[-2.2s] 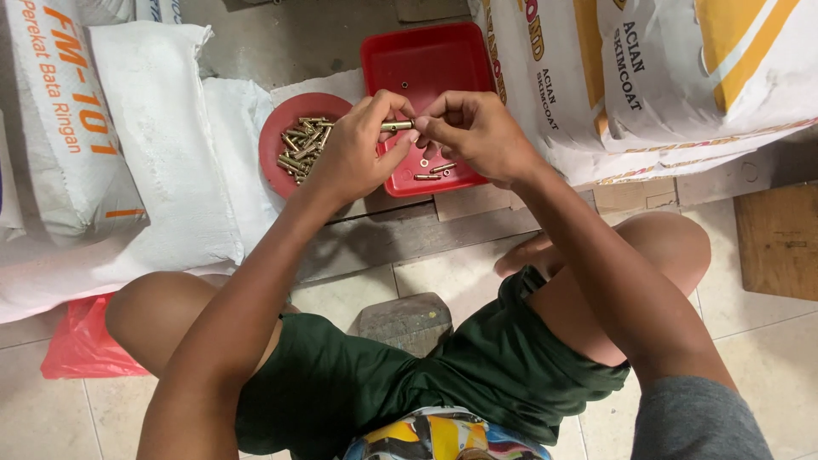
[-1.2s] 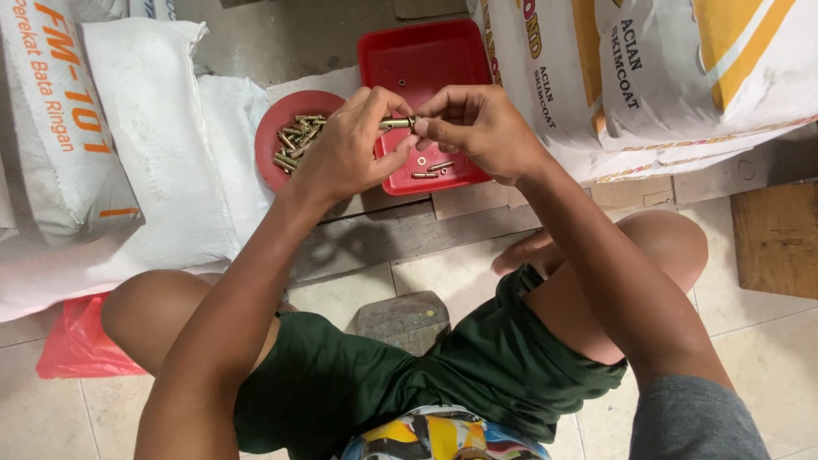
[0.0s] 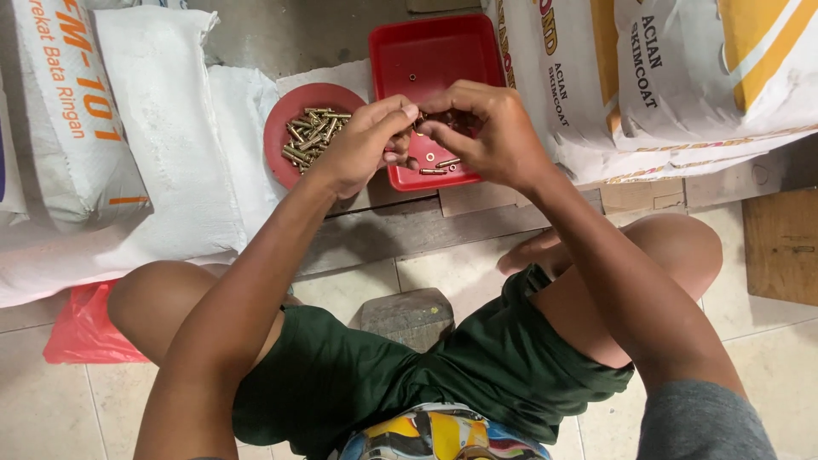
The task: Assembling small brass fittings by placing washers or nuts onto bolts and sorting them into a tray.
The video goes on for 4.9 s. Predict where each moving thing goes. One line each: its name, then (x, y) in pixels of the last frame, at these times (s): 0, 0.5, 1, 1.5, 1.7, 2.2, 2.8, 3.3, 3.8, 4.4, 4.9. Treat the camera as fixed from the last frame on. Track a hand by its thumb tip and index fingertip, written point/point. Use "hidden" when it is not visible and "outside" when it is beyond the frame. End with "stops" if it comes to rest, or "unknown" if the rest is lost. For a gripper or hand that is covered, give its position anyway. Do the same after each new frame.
brass anchor bolt: (415, 120) (404, 113) (390, 113) (430, 163) (430, 157) (432, 161) (418, 167) (414, 141) (417, 142) (445, 125) (439, 135)
small brass nut: hidden (425, 108) (441, 99) (433, 85) (430, 80) (423, 68) stops
left hand: (415, 111)/(410, 133) (423, 113)/(412, 114) (406, 109)/(404, 116) (432, 160)/(434, 178) (435, 141)/(442, 161) (432, 150)/(432, 175) (424, 125)/(437, 172) (441, 141)/(443, 140) (419, 116)/(432, 116) (428, 129)/(437, 120) (409, 115)/(404, 95)
right hand: (422, 127)/(418, 119) (430, 110)/(430, 119) (440, 106)/(439, 92) (432, 158)/(431, 147) (449, 134)/(460, 109) (433, 166)/(434, 154) (426, 173)/(421, 155) (442, 150)/(444, 138) (438, 135)/(431, 116) (468, 126)/(459, 113) (494, 109)/(504, 85)

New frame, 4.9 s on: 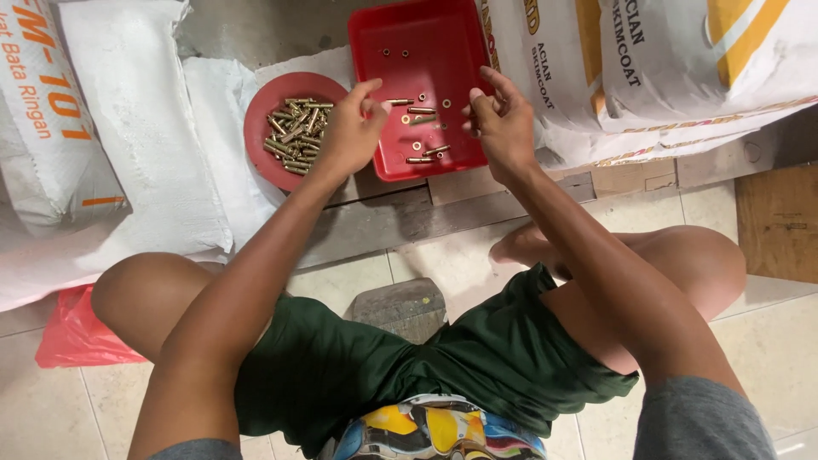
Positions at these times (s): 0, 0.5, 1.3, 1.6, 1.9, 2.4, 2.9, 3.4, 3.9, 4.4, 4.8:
brass anchor bolt: hidden hidden hidden hidden hidden (327, 135) (351, 113) (370, 103) (365, 135) (364, 128) (365, 124)
left hand: (387, 102)/(382, 82) (329, 103)/(336, 98) (318, 178)/(312, 169) (324, 177)/(316, 166) (323, 170)/(318, 165) (310, 140)/(310, 131) (360, 118)/(359, 119) (381, 110)/(392, 108) (386, 136)/(391, 123) (370, 125)/(376, 120) (376, 120)/(379, 111)
right hand: (474, 93)/(484, 67) (390, 101)/(381, 99) (343, 170)/(338, 163) (350, 158)/(341, 152) (348, 150)/(346, 147) (347, 135)/(345, 128) (364, 135)/(368, 120) (397, 103)/(388, 77) (385, 129)/(387, 127) (384, 129)/(386, 122) (387, 124)/(385, 111)

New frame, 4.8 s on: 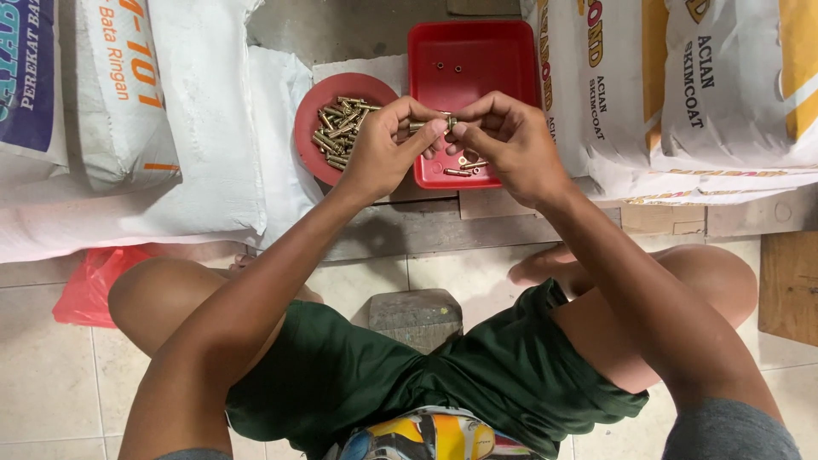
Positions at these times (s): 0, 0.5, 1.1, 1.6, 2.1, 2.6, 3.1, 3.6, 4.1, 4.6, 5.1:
brass anchor bolt: (431, 126) (442, 121) (447, 117) (451, 112) (456, 114) (449, 111) (450, 106) (453, 107) (454, 108) (441, 116) (441, 118)
left hand: (443, 124)/(445, 116) (430, 104)/(437, 141) (445, 119)/(451, 130) (443, 117)/(452, 116) (445, 112)/(451, 122) (441, 113)/(447, 115) (441, 110)/(443, 106) (441, 109)/(443, 107) (440, 107)/(451, 104) (446, 121)/(445, 115) (444, 123)/(446, 117)
right hand: (453, 129)/(453, 117) (456, 135)/(460, 121) (472, 109)/(473, 115) (478, 103)/(473, 122) (466, 125)/(472, 116) (468, 118)/(469, 110) (474, 107)/(467, 105) (471, 117)/(466, 96) (469, 116)/(469, 105) (463, 113)/(465, 126) (461, 110)/(468, 110)

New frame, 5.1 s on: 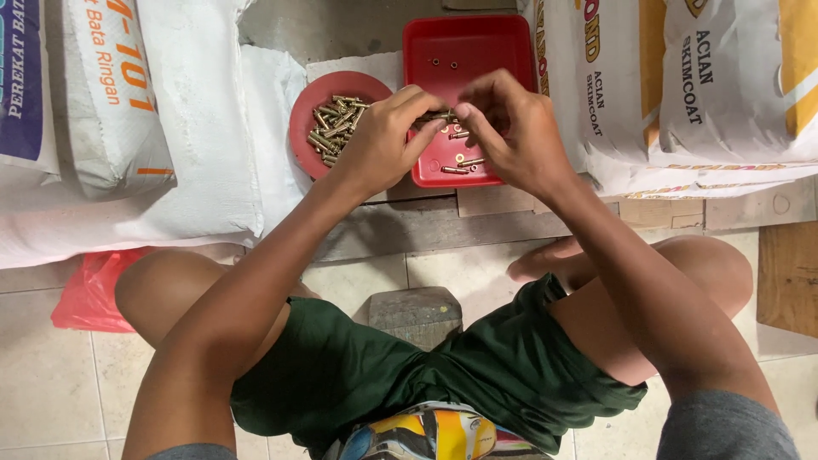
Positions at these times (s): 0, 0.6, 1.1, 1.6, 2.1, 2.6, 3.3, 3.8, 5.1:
brass anchor bolt: (438, 115) (452, 115) (441, 117) (441, 124) (433, 124) (439, 121) (448, 139) (444, 134) (437, 134)
left hand: (441, 120)/(444, 114) (444, 108)/(433, 138) (446, 125)/(446, 115) (436, 124)/(437, 136) (437, 130)/(442, 119) (446, 130)/(448, 118) (450, 136)/(448, 156) (447, 126)/(460, 140) (465, 132)/(464, 135)
right hand: (458, 107)/(465, 107) (459, 115)/(455, 105) (454, 122)/(471, 117) (451, 132)/(439, 118) (447, 131)/(453, 128) (452, 123)/(453, 128) (453, 142)/(451, 134) (472, 135)/(470, 108) (469, 137)/(470, 136)

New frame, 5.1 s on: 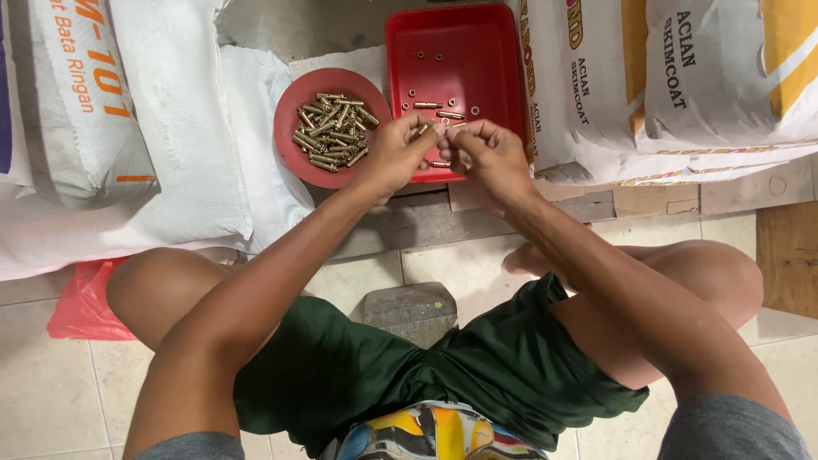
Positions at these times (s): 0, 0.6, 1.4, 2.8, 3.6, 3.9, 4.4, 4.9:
brass anchor bolt: (421, 129) (428, 119) (451, 120) (451, 120) (451, 120) (451, 120) (451, 120) hidden
brass anchor bolt: hidden hidden hidden hidden hidden hidden (342, 117) (406, 80)
left hand: (444, 126)/(444, 130) (429, 102)/(437, 104) (423, 100)/(419, 75) (349, 179)/(350, 171) (349, 178)/(348, 167) (349, 173)/(346, 165) (337, 123)/(339, 115) (388, 80)/(396, 67)
right hand: (448, 132)/(450, 130) (430, 132)/(426, 124) (484, 99)/(483, 80) (365, 167)/(360, 163) (370, 141)/(368, 131) (367, 138)/(367, 138) (350, 122)/(346, 124) (421, 92)/(407, 79)

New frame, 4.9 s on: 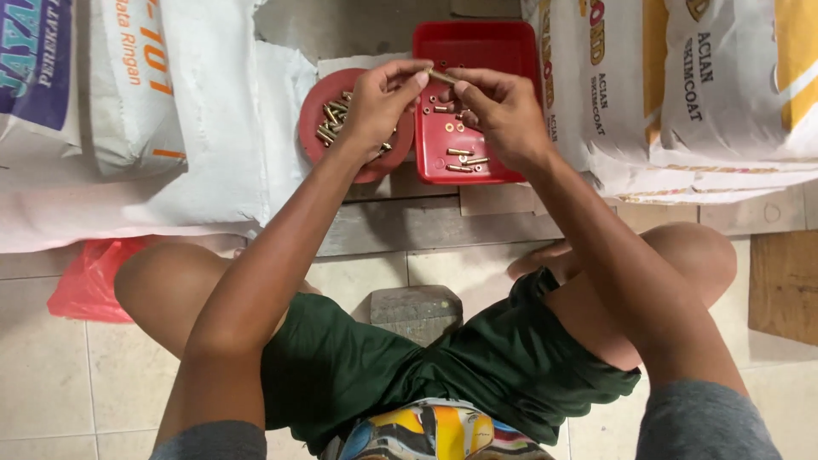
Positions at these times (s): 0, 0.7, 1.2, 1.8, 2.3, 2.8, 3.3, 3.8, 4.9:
brass anchor bolt: (442, 77) (485, 99) (466, 112) (465, 122) (465, 126) (459, 124) (453, 127) (453, 124) (457, 112)
left hand: (425, 76)/(433, 64) (483, 110)/(489, 104) (465, 123)/(468, 119) (465, 125)/(471, 120) (464, 131)/(467, 127) (460, 132)/(462, 138) (451, 129)/(456, 142) (449, 133)/(457, 131) (461, 118)/(451, 120)
right hand: (458, 87)/(444, 75) (494, 105)/(496, 114) (472, 114)/(468, 132) (473, 110)/(470, 132) (471, 111)/(474, 123) (467, 113)/(469, 136) (463, 115)/(461, 133) (463, 129)/(463, 117) (470, 101)/(469, 129)

